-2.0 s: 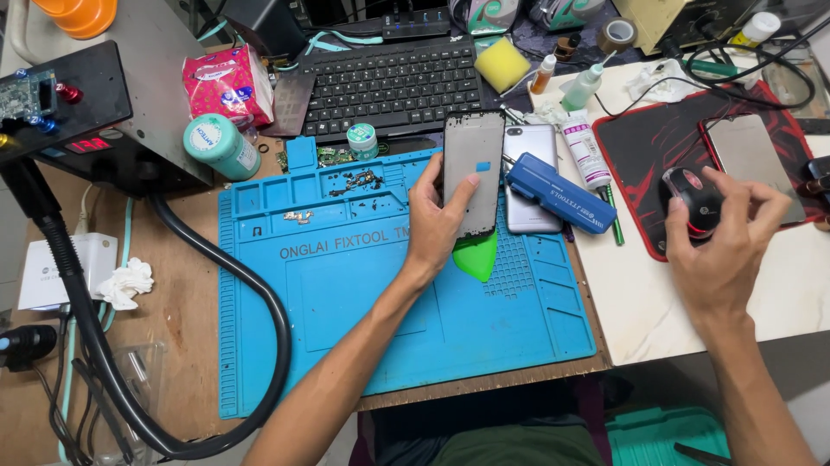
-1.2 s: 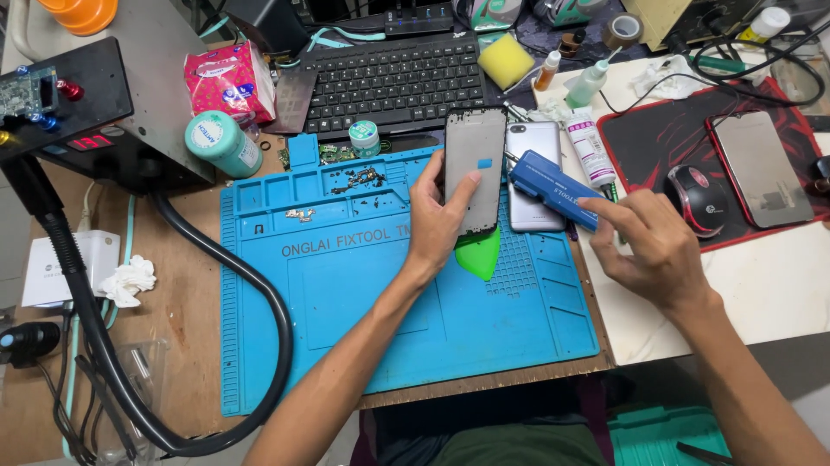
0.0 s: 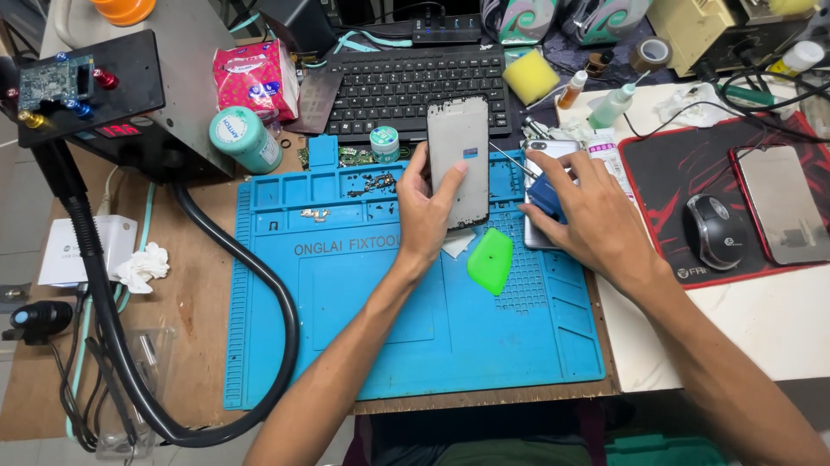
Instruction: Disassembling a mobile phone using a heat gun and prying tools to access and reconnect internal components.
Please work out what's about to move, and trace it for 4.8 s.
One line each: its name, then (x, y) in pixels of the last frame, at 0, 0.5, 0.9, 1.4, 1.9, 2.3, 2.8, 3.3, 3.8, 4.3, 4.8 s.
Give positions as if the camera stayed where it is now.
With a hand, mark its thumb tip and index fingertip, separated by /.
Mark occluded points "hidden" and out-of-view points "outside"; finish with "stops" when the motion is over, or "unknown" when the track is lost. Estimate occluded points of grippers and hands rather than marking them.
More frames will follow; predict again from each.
grey phone frame: (459, 163) (422, 142) (412, 138) (407, 133) (396, 131) (442, 170) (462, 190) (459, 190) (473, 201) stops
left hand: (470, 162)/(465, 142) (434, 141)/(425, 123) (423, 136)/(414, 121) (417, 132)/(412, 116) (405, 132)/(396, 113) (425, 146)/(428, 150) (450, 159)/(440, 173) (445, 162)/(441, 172) (459, 162)/(455, 140) (452, 153)/(458, 152) (443, 159)/(453, 154)
right hand: (529, 207)/(530, 154) (528, 204)/(548, 160) (518, 211)/(526, 154) (513, 221)/(521, 170) (514, 234)/(521, 184) (539, 211)/(545, 154) (535, 216)/(540, 156) (533, 220)/(536, 160) (534, 217)/(536, 160) (535, 217)/(537, 160) (530, 216)/(542, 169)

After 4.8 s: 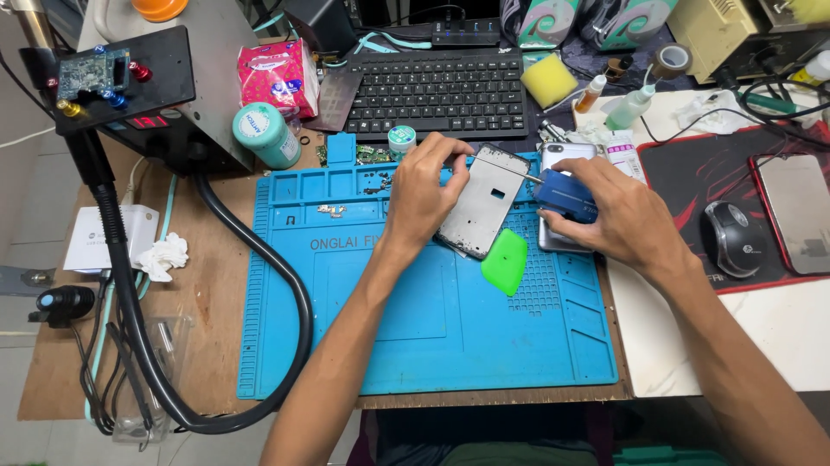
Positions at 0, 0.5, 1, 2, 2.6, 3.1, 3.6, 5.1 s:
blue rotary tool with metal rod: (569, 197) (579, 204) (600, 212) (600, 211) (577, 208) (595, 212) (601, 221) (589, 236)
left hand: (460, 158)/(470, 153) (489, 176)/(473, 179) (491, 171)/(476, 176) (491, 171)/(476, 176) (495, 171)/(479, 175) (509, 187)/(494, 187) (508, 212)/(490, 218) (489, 246)/(479, 244)
right hand: (545, 217)/(558, 171) (559, 230)/(557, 176) (698, 230)/(736, 197) (710, 239)/(754, 206) (550, 225)/(555, 174) (566, 230)/(570, 185) (564, 241)/(588, 196) (556, 251)/(570, 209)

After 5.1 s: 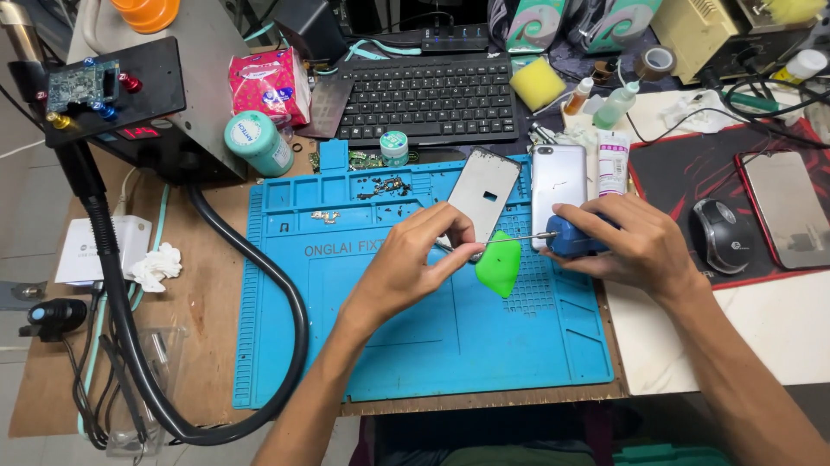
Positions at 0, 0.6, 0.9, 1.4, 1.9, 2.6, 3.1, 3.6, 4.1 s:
blue rotary tool with metal rod: (578, 236) (577, 251) (624, 225) (580, 241) (594, 225) (582, 255) (587, 263) (582, 261) (578, 260)
left hand: (480, 248)/(469, 246) (475, 281)/(461, 287) (402, 259)/(392, 271) (496, 263)/(487, 252) (471, 224)/(470, 227) (585, 223)/(587, 209) (571, 226)/(573, 212) (565, 226)/(567, 209) (566, 224)/(566, 208)
right hand: (548, 252)/(559, 210) (550, 265)/(556, 228) (582, 237)/(612, 196) (548, 255)/(562, 214) (559, 243)/(581, 197) (570, 273)/(596, 186) (692, 231)/(711, 201) (697, 231)/(712, 203) (664, 229)/(691, 196)

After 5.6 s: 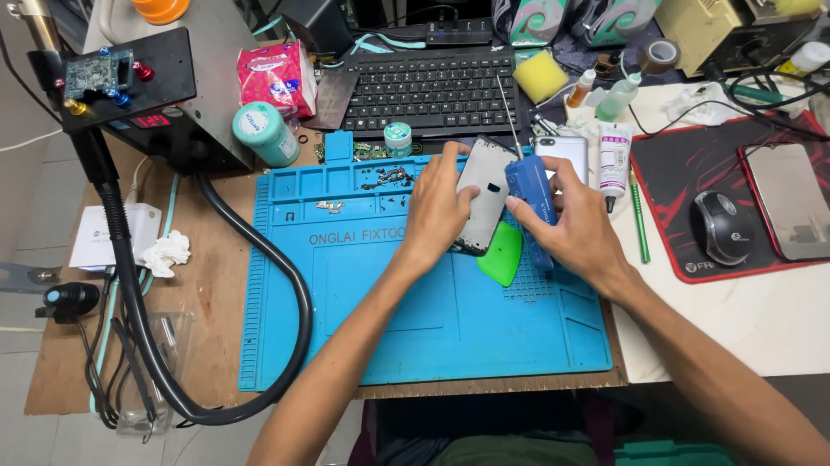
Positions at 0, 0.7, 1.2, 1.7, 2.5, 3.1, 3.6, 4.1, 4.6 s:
grey phone frame: (481, 195) (440, 211) (440, 219) (454, 219) (446, 219) (449, 220) (466, 219) (481, 225) (487, 232)
blue rotary tool with metal rod: (534, 210) (513, 242) (528, 241) stops
black computer mouse: (721, 228) (721, 228) (701, 223) (710, 217) (715, 217) (711, 218) stops
left hand: (473, 193)/(465, 153) (420, 199)/(421, 170) (424, 200)/(423, 178) (434, 201)/(434, 177) (427, 201)/(427, 178) (428, 202)/(430, 179) (445, 204)/(445, 178) (458, 210)/(460, 182) (465, 215)/(469, 188)
right hand: (511, 203)/(537, 165) (493, 224)/(513, 181) (680, 213)/(702, 184) (705, 212)/(711, 181) (701, 214)/(736, 199) (697, 213)/(733, 200) (685, 211)/(721, 188) (687, 211)/(725, 196) (687, 213)/(725, 189)

